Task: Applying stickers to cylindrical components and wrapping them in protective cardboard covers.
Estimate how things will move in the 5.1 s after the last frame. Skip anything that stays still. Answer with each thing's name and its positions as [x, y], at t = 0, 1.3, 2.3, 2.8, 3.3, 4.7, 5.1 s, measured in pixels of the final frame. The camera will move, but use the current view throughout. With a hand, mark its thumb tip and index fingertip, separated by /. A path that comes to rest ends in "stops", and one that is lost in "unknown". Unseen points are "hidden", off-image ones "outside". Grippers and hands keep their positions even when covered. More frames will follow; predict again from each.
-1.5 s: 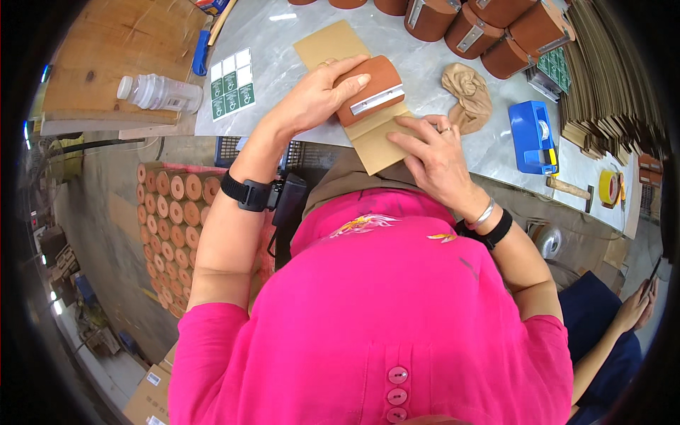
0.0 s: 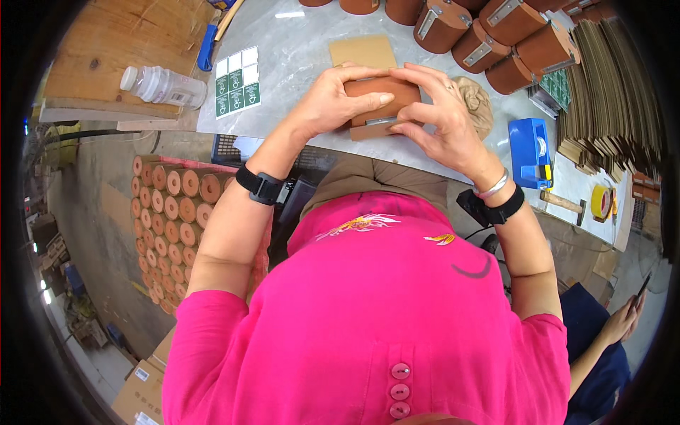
terracotta cylinder with metal strips: [382, 99] [379, 91] [378, 80] [381, 97] hidden [410, 91] [403, 109]
brown cardboard wrapper: [370, 69] [368, 74] [372, 68] [374, 78] [369, 79] [405, 117] [402, 114]
left hand: [385, 98]/[386, 76] [371, 70]/[388, 76] [374, 94]/[370, 78] [374, 101]/[377, 98] [366, 71]/[366, 85] [425, 136]/[405, 79] [412, 145]/[391, 82]
right hand: [401, 128]/[407, 118] [396, 109]/[403, 100] [386, 88]/[395, 80] [388, 96]/[389, 84] [370, 139]/[373, 91] [412, 120]/[423, 71] [385, 147]/[408, 90]

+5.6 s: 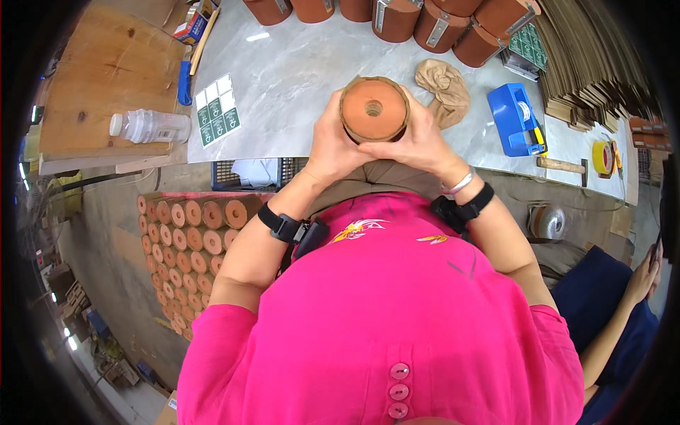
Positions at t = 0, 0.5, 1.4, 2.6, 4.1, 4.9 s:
terracotta cylinder with metal strips: [374, 109] hidden hidden hidden [445, 97] [340, 68]
brown cardboard wrapper: [374, 115] [388, 119] [512, 84] [515, 96] [428, 144] [332, 82]
left hand: [393, 145]/[363, 89] [372, 122]/[405, 117] [518, 92]/[511, 81] [520, 108]/[509, 93] [426, 156]/[435, 74] [318, 111]/[335, 112]
right hand: [364, 149]/[378, 85] [406, 141]/[396, 96] [529, 127]/[519, 134] [519, 152]/[514, 159] [442, 164]/[475, 84] [335, 101]/[336, 32]

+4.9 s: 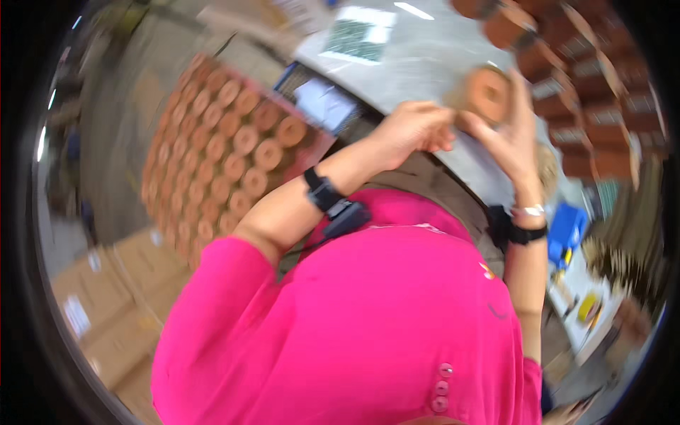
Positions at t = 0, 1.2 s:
terracotta cylinder with metal strips: [488, 95] [161, 235]
brown cardboard wrapper: [473, 98] [167, 229]
left hand: [442, 109]/[450, 120] [170, 222]/[161, 247]
right hand: [464, 114]/[505, 67] [468, 112]/[479, 70]

